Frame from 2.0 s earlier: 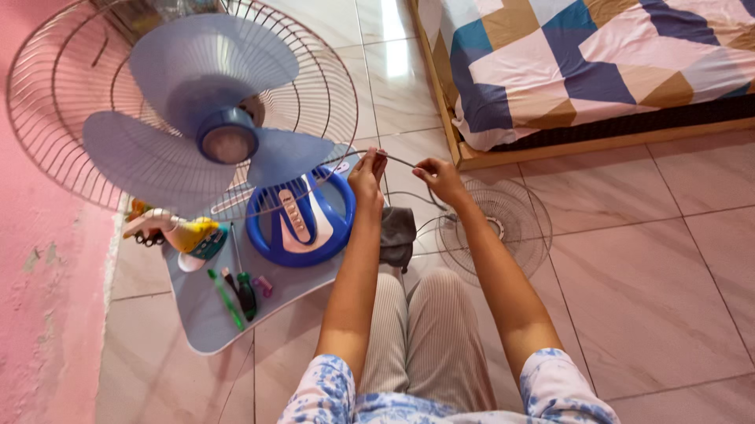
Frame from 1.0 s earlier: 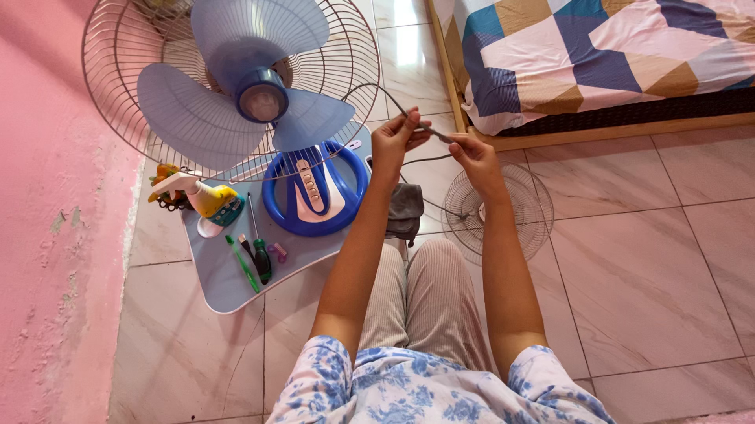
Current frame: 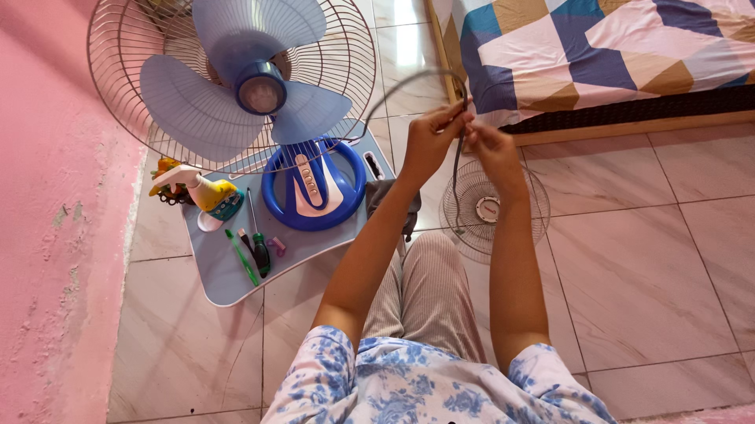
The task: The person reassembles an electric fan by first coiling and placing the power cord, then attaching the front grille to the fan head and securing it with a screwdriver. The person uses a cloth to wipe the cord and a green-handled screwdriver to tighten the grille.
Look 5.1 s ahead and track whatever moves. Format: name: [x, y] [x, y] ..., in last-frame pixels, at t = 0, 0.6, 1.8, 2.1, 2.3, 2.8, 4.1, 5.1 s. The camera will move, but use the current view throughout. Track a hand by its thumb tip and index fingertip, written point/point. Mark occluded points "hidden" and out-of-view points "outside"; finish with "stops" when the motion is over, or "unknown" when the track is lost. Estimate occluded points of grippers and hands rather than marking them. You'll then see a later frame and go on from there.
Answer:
grey power cord: [462, 92] [484, 91] [447, 118] [423, 128] [423, 134] [386, 164] [373, 196] [408, 203]
left hand: [467, 117]/[470, 102] [449, 118]/[461, 109] [418, 158]/[426, 149] [408, 153]/[415, 153] [407, 152]/[414, 158] [376, 185]/[383, 181] [355, 225]/[365, 213] [375, 256]/[375, 258]
right hand: [467, 133]/[460, 127] [480, 118]/[472, 114] [446, 125]/[446, 126] [439, 125]/[432, 126] [418, 140]/[411, 142] [419, 124]/[409, 126] [375, 197]/[374, 197] [384, 238]/[387, 245]

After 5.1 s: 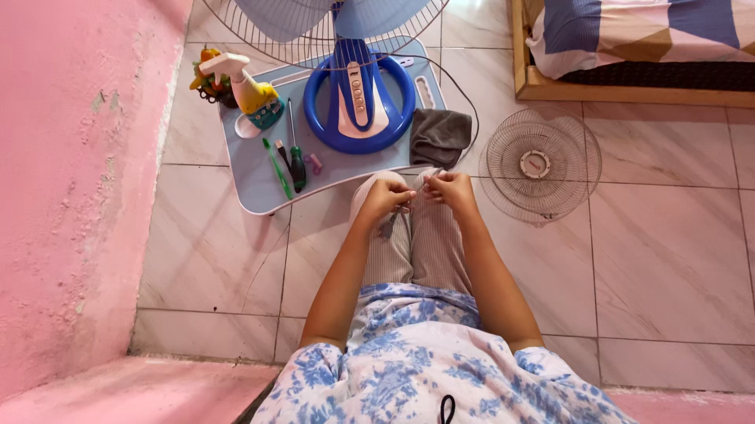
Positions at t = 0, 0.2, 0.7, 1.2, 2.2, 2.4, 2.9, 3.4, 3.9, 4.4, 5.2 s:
grey power cord: [474, 132] [474, 130] [481, 117] [469, 83] [469, 83] [464, 88] [467, 89] [448, 78] [431, 80] [430, 71] [417, 155]
dark grey cloth: [440, 137] [440, 137] [440, 137] [435, 132] [452, 129] [450, 135] [457, 143] [442, 153] [412, 151] [420, 130] [421, 128]
left hand: [414, 192]/[413, 195] [414, 199]/[412, 200] [418, 173]/[414, 176] [415, 129]/[410, 128] [420, 159]/[406, 153] [408, 193]/[401, 189] [408, 180]/[403, 183] [420, 131]/[423, 129] [422, 159]/[427, 132] [429, 161]/[418, 146] [424, 171]/[413, 166]
right hand: [427, 174]/[428, 183] [428, 175]/[430, 183] [446, 147]/[445, 147] [452, 132]/[465, 131] [472, 129]/[469, 125] [471, 136]/[468, 133] [479, 145]/[474, 140] [484, 137]/[447, 132] [437, 147]/[426, 143] [435, 131]/[431, 127] [444, 121]/[440, 111]

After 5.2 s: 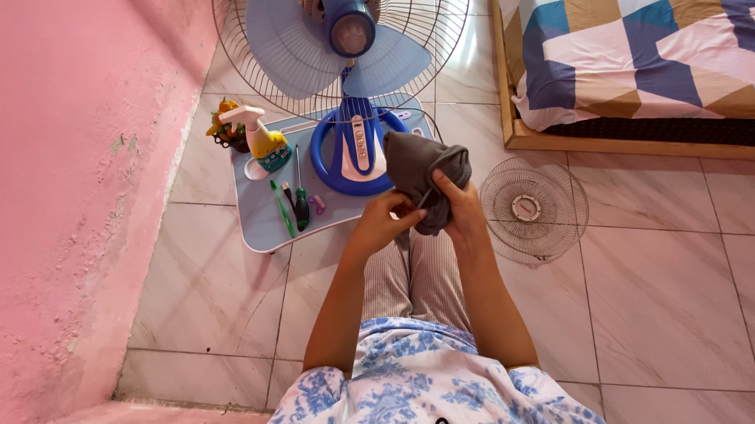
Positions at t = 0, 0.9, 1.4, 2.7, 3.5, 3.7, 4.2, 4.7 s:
grey power cord: [422, 200] [433, 192] [460, 164] [424, 141] [436, 172] [435, 178] [510, 152] [498, 141]
dark grey cloth: [425, 177] [441, 164] [422, 202] [418, 209] [460, 166] [462, 163] [448, 180] [430, 177]
left hand: [425, 216]/[414, 211] [418, 217]/[418, 219] [394, 164]/[419, 183] [383, 169]/[392, 156] [371, 200]/[382, 193] [378, 207]/[387, 198] [416, 210]/[414, 210] [413, 200]/[417, 194]
right hand: [443, 171]/[438, 162] [468, 147]/[455, 146] [441, 172]/[431, 168] [441, 197]/[425, 195] [498, 169]/[477, 153] [497, 164]/[482, 145] [457, 170]/[453, 162] [446, 162]/[433, 162]

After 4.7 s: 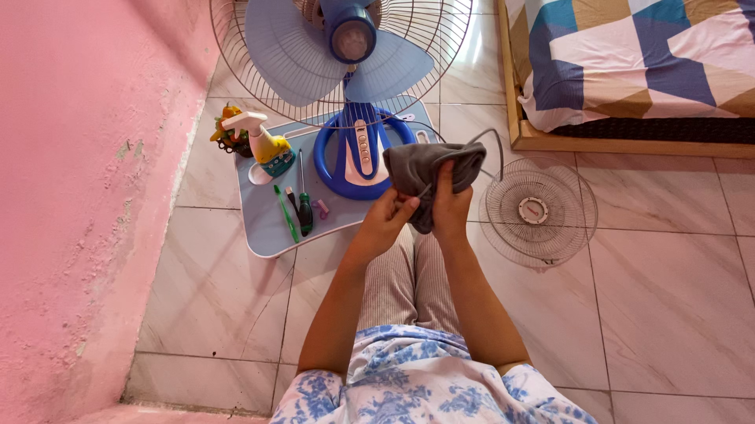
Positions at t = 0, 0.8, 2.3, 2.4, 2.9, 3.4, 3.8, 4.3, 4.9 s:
grey power cord: [497, 141] [482, 159] [438, 196] [433, 201] [473, 144] [480, 119] [444, 200] [458, 135] [427, 156]
dark grey cloth: [431, 177] [426, 177] [455, 169] [439, 179] [439, 183] [430, 180] [467, 167] [457, 193] [442, 217]
left hand: [414, 201]/[418, 194] [410, 205]/[412, 200] [411, 223]/[415, 233] [417, 224]/[423, 223] [426, 221]/[428, 228] [420, 217]/[423, 216] [403, 226]/[404, 238] [406, 196]/[415, 203] [435, 162]/[442, 171]
right hand: [446, 162]/[433, 162] [437, 170]/[434, 157] [486, 158]/[473, 149] [468, 164]/[458, 155] [464, 170]/[455, 160] [457, 165]/[448, 159] [499, 143]/[485, 140] [481, 156]/[466, 161] [454, 195]/[444, 195]

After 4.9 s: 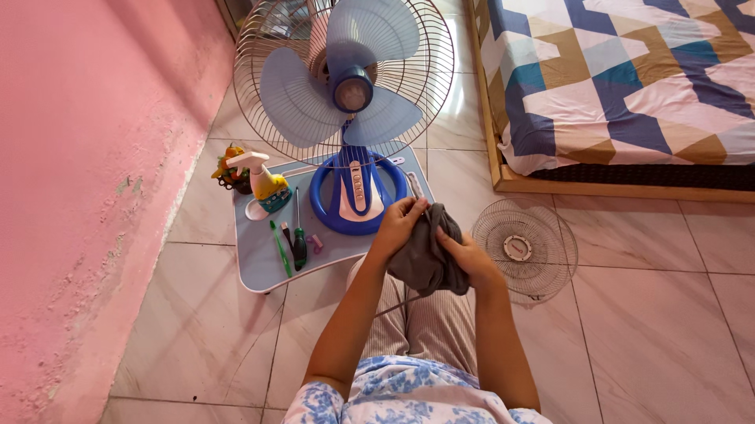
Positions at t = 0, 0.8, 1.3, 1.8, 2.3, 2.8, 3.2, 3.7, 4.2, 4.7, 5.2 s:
grey power cord: [415, 194] [427, 222] [425, 219] [424, 292] [418, 253] [379, 266] [381, 264] [379, 269] [386, 205] [376, 271] [381, 265]
dark grey cloth: [429, 251] [414, 217] [408, 209] [415, 229] [422, 238] [380, 194] [386, 194] [381, 196] [372, 191] [384, 197] [411, 198]
left hand: [423, 199]/[429, 208] [432, 230]/[437, 242] [429, 238]/[432, 251] [374, 218]/[387, 225] [393, 195]/[401, 202] [389, 201]/[400, 209] [401, 207]/[408, 217] [395, 213]/[406, 223] [391, 216]/[401, 226] [392, 211]/[402, 222] [401, 214]/[407, 229]
right hand: [441, 229]/[431, 230] [429, 198]/[422, 203] [420, 185]/[411, 187] [424, 201]/[413, 206] [421, 212]/[420, 222] [387, 178]/[387, 190] [391, 174]/[384, 183] [384, 171]/[377, 180] [377, 168]/[369, 172] [390, 178]/[382, 183] [424, 175]/[416, 177]

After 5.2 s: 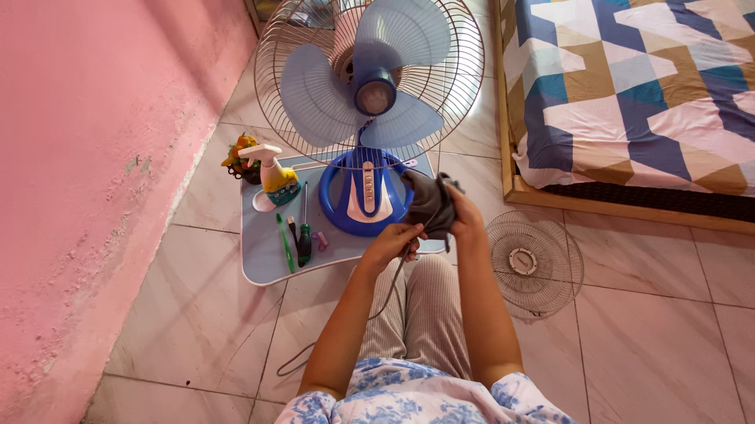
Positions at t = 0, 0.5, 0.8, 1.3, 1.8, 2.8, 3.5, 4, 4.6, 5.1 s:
grey power cord: [396, 273] [409, 271] [420, 269] [442, 243] [421, 239] [388, 314] stops
dark grey cloth: [431, 206] [445, 209] [470, 205] [479, 199] [462, 200] [390, 205] [321, 204] [282, 211] [243, 239] [247, 250]
left hand: [421, 224]/[425, 239] [432, 214]/[440, 227] [435, 225]/[438, 226] [447, 261]/[443, 257] [434, 269]/[424, 270] [373, 195]/[370, 182] [288, 203]/[287, 193] [249, 217]/[243, 208] [215, 249]/[207, 243] [225, 258]/[216, 251]
right hand: [445, 184]/[438, 185] [452, 193]/[450, 192] [473, 186]/[480, 188] [505, 181]/[500, 177] [504, 186]/[483, 177] [420, 187]/[408, 182] [352, 194]/[355, 179] [308, 195]/[311, 183] [262, 219]/[264, 207] [256, 229]/[260, 219]

